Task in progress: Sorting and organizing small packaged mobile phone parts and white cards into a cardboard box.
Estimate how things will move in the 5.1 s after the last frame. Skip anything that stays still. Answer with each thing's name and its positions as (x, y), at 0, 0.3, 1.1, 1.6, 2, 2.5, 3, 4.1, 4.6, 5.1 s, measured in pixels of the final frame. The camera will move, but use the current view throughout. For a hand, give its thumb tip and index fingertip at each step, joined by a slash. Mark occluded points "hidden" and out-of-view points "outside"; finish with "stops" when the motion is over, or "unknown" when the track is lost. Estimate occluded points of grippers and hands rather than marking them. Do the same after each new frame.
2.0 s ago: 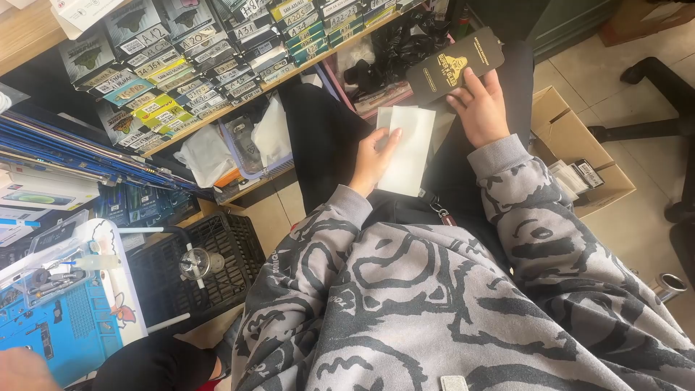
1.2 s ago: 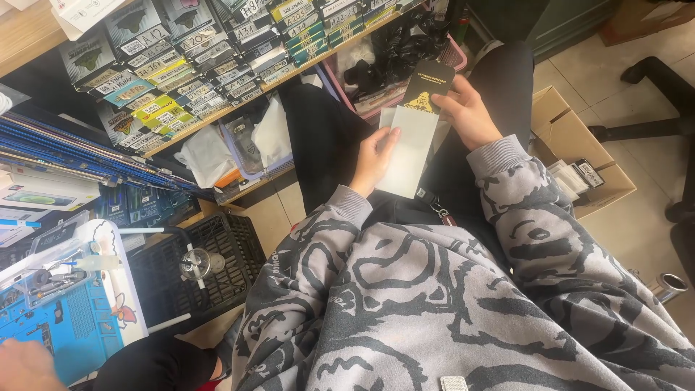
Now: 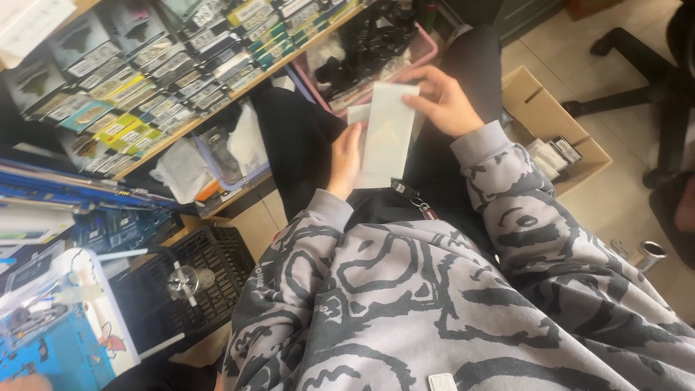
stack of white sleeves: (361, 136) (372, 145) (376, 145) (377, 144) (377, 145) (375, 145) (374, 140) (382, 145) (379, 141) (381, 158)
black and gold screen protector: (388, 135) (487, 61) (532, 167) (528, 168) (529, 169) hidden hidden hidden hidden hidden
black and gold screen protector: hidden hidden hidden hidden hidden hidden hidden (401, 94) (420, 68) (396, 92)
left hand: (357, 127)/(369, 125) (362, 126)/(377, 128) (369, 126)/(380, 123) (369, 127)/(380, 123) (372, 131)/(382, 123) (375, 132)/(375, 125) (367, 129)/(356, 109) (384, 134)/(384, 136) (371, 130)/(375, 128) (374, 133)/(380, 134)
right hand: (406, 96)/(404, 83) (537, 43)/(532, 46) (531, 174)/(532, 172) (531, 182)/(531, 179) (531, 176)/(547, 168) (441, 59)/(437, 58) (389, 102)/(390, 93) (416, 74)/(412, 77) (448, 58)/(451, 74) (420, 69)/(414, 82)

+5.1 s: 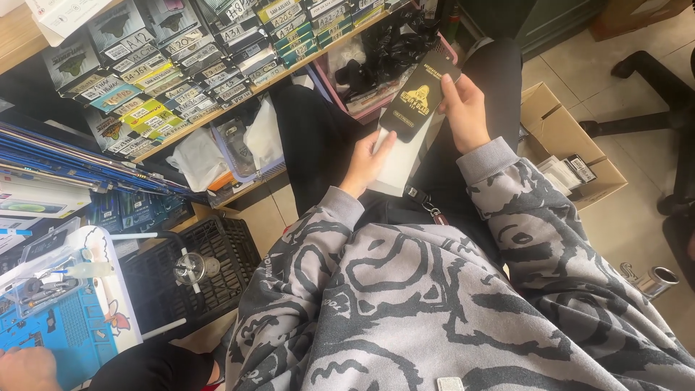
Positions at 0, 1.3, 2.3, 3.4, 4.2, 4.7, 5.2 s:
stack of white sleeves: (399, 161) (392, 163) (391, 162) (392, 160) (391, 159) (382, 156) (391, 160)
black and gold screen protector: (419, 97) (407, 95) (406, 93) (405, 95) (404, 95) (386, 87) (406, 96)
left hand: (394, 135)/(399, 138) (389, 127)/(395, 137) (386, 129)/(392, 138) (386, 133)/(390, 134) (386, 133)/(389, 134) (375, 125)/(382, 130) (389, 129)/(394, 139)
right hand: (444, 76)/(438, 88) (394, 121)/(385, 91) (393, 136)/(377, 123) (414, 98)/(436, 51) (424, 91)/(438, 52) (392, 142)/(377, 130) (423, 91)/(436, 53)

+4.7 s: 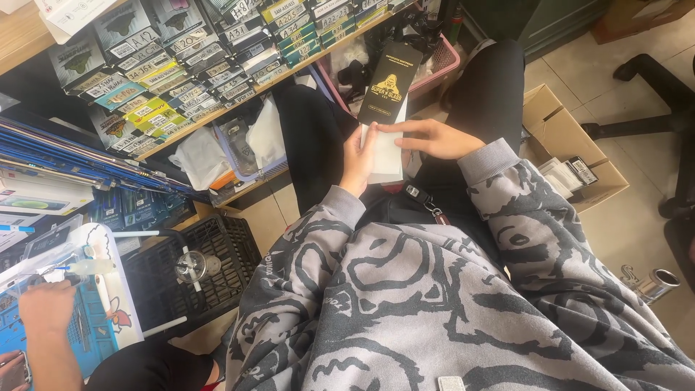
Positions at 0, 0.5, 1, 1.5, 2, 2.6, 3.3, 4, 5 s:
stack of white sleeves: (384, 155) (393, 159) (392, 161) (396, 163) (394, 166) (391, 158) stops
black and gold screen protector: (389, 86) (408, 95) (410, 92) (414, 100) (414, 97) (405, 92) (401, 93) (404, 94) (407, 95)
left hand: (377, 124)/(384, 129) (391, 128)/(396, 138) (389, 129)/(395, 137) (394, 136)/(396, 133) (392, 131)/(397, 141) (386, 126)/(392, 138) (384, 130)/(387, 132) stops
right hand: (394, 141)/(379, 129) (425, 90)/(438, 52) (390, 138)/(375, 123) (425, 90)/(441, 50) (393, 143)/(377, 126) (399, 118)/(390, 95) (418, 95)/(412, 68) (427, 87)/(432, 57) (423, 92)/(438, 53)

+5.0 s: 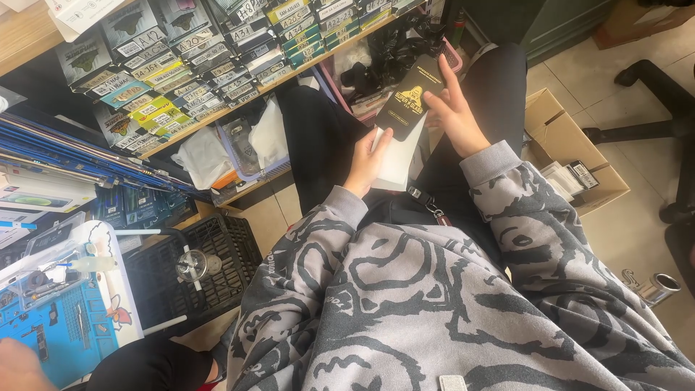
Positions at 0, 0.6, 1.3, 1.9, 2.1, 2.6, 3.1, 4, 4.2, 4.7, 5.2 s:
stack of white sleeves: (395, 160) (394, 159) (394, 163) (395, 163) (394, 164) (395, 161) (398, 157) (401, 147) (400, 147) (404, 147) (405, 152)
black and gold screen protector: (410, 97) (409, 94) (412, 96) (415, 99) (415, 97) (414, 98) (418, 97) (453, 63) (447, 67) (440, 72) (432, 79)
right hand: (427, 93)/(441, 56) (405, 116)/(393, 102) (396, 135)/(382, 123) (409, 113)/(401, 86) (399, 138)/(380, 126) (433, 92)/(457, 50) (431, 90)/(427, 82) (469, 73)/(472, 56) (462, 74)/(463, 62) (450, 80)/(448, 71) (444, 82)/(444, 72)

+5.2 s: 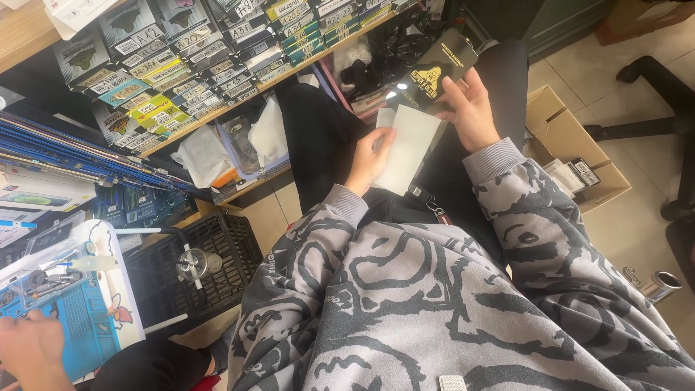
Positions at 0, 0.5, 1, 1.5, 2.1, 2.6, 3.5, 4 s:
black and gold screen protector: (432, 76) (421, 86) (425, 83) (428, 80) (428, 81) (442, 69) (432, 80) (419, 92)
right hand: (445, 79)/(444, 69) (435, 87)/(431, 73) (438, 84)/(435, 69) (439, 83)/(439, 67) (440, 82)/(439, 66) (455, 73)/(456, 60) (443, 80)/(445, 79) (429, 97)/(445, 54)

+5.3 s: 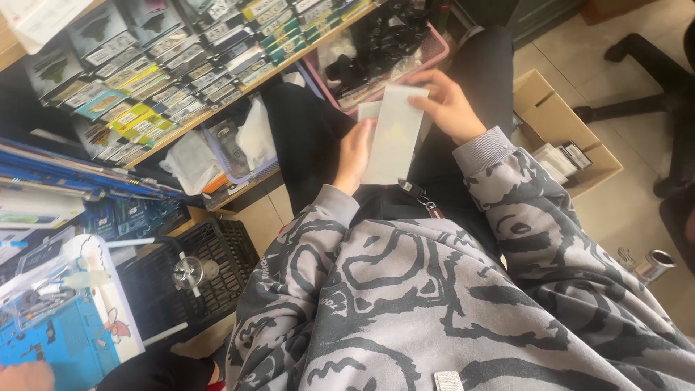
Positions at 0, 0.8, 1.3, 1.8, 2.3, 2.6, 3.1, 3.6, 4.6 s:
stack of white sleeves: (368, 130) (381, 144) (382, 142) (382, 143) (380, 143) (385, 148) (392, 145) (379, 140) (376, 151)
black and gold screen protector: (393, 135) (535, 173) (529, 182) hidden hidden hidden hidden hidden hidden
black and gold screen protector: hidden hidden hidden hidden hidden hidden (408, 96) (432, 62) (384, 88)
left hand: (367, 122)/(380, 122) (376, 126)/(386, 122) (378, 127)/(388, 123) (378, 132)/(386, 125) (375, 130)/(358, 104) (382, 135)/(377, 122) (394, 139)/(390, 136) (377, 129)/(377, 131) (366, 125)/(372, 124)
right hand: (412, 96)/(411, 84) (554, 164)/(558, 158) (537, 193)/(536, 184) (555, 106)/(558, 103) (388, 105)/(385, 102) (397, 98)/(395, 110) (416, 75)/(412, 83) (460, 52)/(457, 53) (375, 127)/(358, 116)

